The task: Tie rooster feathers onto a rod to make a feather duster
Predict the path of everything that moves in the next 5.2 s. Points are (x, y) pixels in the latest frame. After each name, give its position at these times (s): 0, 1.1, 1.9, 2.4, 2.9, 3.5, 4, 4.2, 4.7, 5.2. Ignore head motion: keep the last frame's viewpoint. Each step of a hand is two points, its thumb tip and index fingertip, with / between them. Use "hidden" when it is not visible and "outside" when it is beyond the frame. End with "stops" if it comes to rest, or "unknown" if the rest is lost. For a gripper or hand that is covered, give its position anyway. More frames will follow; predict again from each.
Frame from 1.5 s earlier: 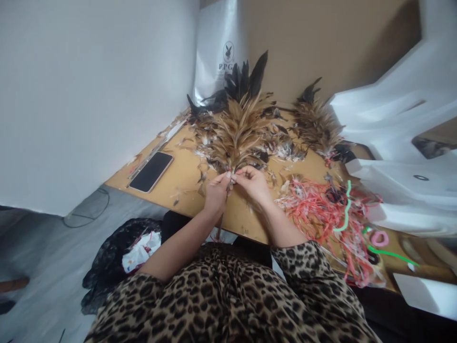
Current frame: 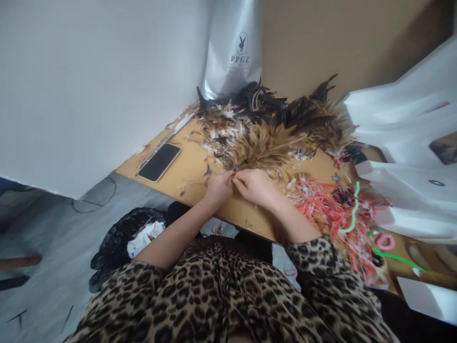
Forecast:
feather duster on a rod: (270, 143) (250, 118) (257, 119) (264, 118) (249, 125) (247, 125) (245, 123) (246, 125) (243, 124) (238, 123)
small brown feather tuft: hidden hidden hidden hidden hidden hidden (324, 136) (304, 132) (296, 144) (279, 172)
left hand: (232, 178)/(237, 178) (238, 164)/(235, 169) (233, 168)/(230, 166) (242, 170)/(238, 167) (241, 168)/(240, 170) (240, 169)/(236, 171) (238, 166)/(235, 170) (239, 167)/(236, 169) (237, 165)/(234, 169) (234, 164)/(231, 167)
right hand: (236, 179)/(237, 186) (239, 167)/(237, 163) (233, 170)/(232, 172) (242, 166)/(245, 171) (237, 167)/(241, 170) (302, 151)/(305, 154) (310, 145)/(311, 149) (298, 147)/(303, 152) (297, 156)/(301, 158) (283, 168)/(286, 172)

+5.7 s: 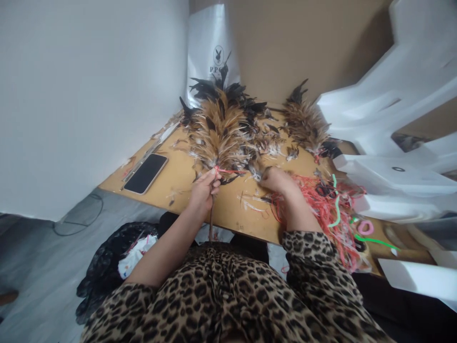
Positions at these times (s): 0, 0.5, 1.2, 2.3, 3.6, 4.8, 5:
feather duster on a rod: (218, 131) (220, 130) (223, 126) (232, 126) (250, 120) (269, 149) (279, 140)
small brown feather tuft: (258, 171) (263, 170) (254, 152) (233, 162) hidden hidden hidden
left hand: (219, 170)/(217, 173) (220, 169)/(217, 172) (223, 168)/(223, 170) (226, 172)/(226, 172) (226, 178)/(227, 170) (225, 185)/(229, 180) (229, 184)/(230, 174)
right hand: (262, 183)/(265, 183) (273, 165)/(273, 166) (246, 164)/(252, 166) (226, 174)/(228, 174) (226, 173)/(229, 172) (229, 174)/(230, 177) (228, 167)/(230, 168)

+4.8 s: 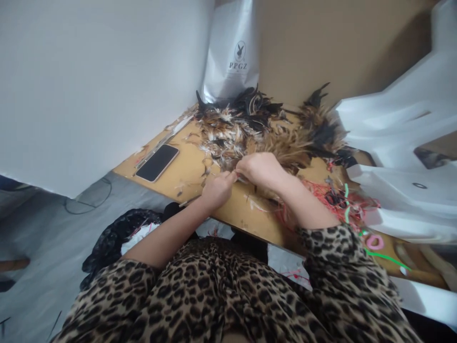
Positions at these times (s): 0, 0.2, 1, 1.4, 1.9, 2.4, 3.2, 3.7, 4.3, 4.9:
feather duster on a rod: (286, 150) (297, 142) (251, 120) (245, 126) (240, 129) (251, 129) (237, 122) (232, 114) (241, 111) (252, 110)
small brown feather tuft: hidden hidden (283, 172) (283, 172) (283, 172) (283, 172) (283, 172) (283, 172) (284, 170) (282, 159)
left hand: (235, 182)/(240, 178) (240, 181)/(242, 171) (234, 167)/(232, 170) (231, 169)/(231, 170) (229, 174)/(228, 177) (232, 175)/(232, 178) (219, 175)/(216, 176) (219, 170)/(215, 169) (226, 165)/(221, 166) (225, 168)/(221, 164)
right hand: (241, 171)/(242, 174) (240, 164)/(242, 165) (233, 171)/(231, 163) (233, 174)/(231, 177) (234, 176)/(234, 180) (240, 174)/(237, 177) (284, 177)/(281, 179) (314, 172)/(312, 174) (285, 176)/(288, 179) (278, 170)/(281, 175)

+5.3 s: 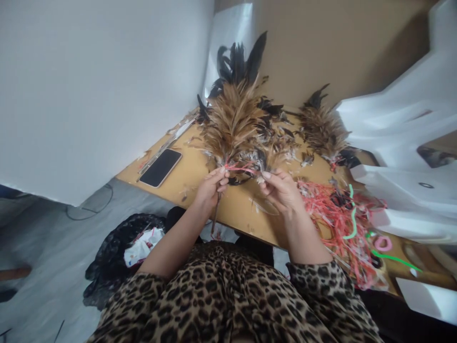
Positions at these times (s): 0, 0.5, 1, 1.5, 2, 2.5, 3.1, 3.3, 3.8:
feather duster on a rod: (234, 116) (252, 116) (258, 127) (265, 137) (257, 136) (255, 126) (264, 134) (265, 137) (255, 132)
small brown feather tuft: (267, 162) (256, 171) (242, 172) (242, 171) hidden hidden hidden hidden hidden
right hand: (263, 174)/(267, 176) (246, 178)/(253, 182) (230, 179)/(231, 186) (232, 177)/(233, 175) (235, 175)/(239, 179) (233, 177)/(234, 177) (229, 171)/(237, 180) (230, 171)/(240, 182) (237, 175)/(241, 183)

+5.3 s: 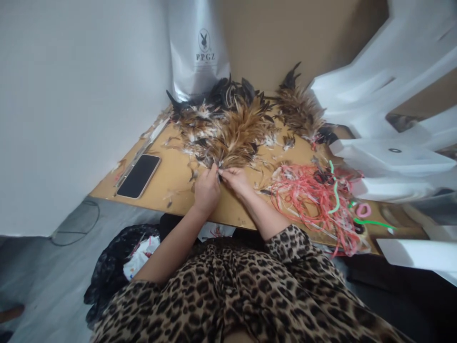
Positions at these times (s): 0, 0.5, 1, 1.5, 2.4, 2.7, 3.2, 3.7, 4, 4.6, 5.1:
feather duster on a rod: (238, 133) (248, 135) (247, 124) (242, 124) (232, 129) (228, 127) (224, 126) (229, 137) (230, 141) (233, 144) (237, 144)
left hand: (218, 176)/(217, 164) (223, 172)/(223, 158) (230, 167)/(230, 171) (228, 168)/(227, 172) (223, 167)/(220, 175) (222, 167)/(219, 175) (222, 167)/(218, 173) (223, 172)/(218, 167) (223, 174)/(226, 171) (227, 175)/(229, 176) (231, 177)/(233, 177)
right hand: (217, 169)/(224, 179) (224, 164)/(234, 173) (229, 167)/(236, 175) (226, 168)/(241, 173) (223, 168)/(228, 173) (220, 167)/(225, 174) (223, 165)/(227, 171) (226, 171)/(227, 176) (226, 172)/(228, 176) (226, 167)/(228, 173) (241, 172)/(241, 175)

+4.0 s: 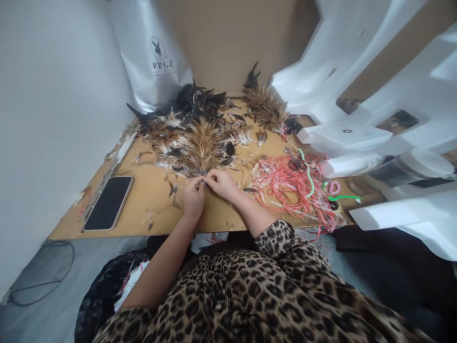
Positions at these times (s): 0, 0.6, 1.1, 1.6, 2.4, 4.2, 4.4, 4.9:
feather duster on a rod: (203, 147) (206, 149) (210, 149) stops
light green pipe cleaner: (308, 173) (308, 173) (308, 173) (308, 173) (319, 156) (329, 183) stops
thin pale string: hidden hidden hidden hidden (319, 173) hidden (432, 38) (343, 82)
left hand: (203, 182)/(205, 178) (206, 182)/(209, 183) (211, 183)/(214, 182) stops
right hand: (205, 179)/(208, 183) (204, 174)/(208, 180) (220, 177)/(220, 180) (328, 174)/(326, 177) (320, 176)/(316, 170) unknown

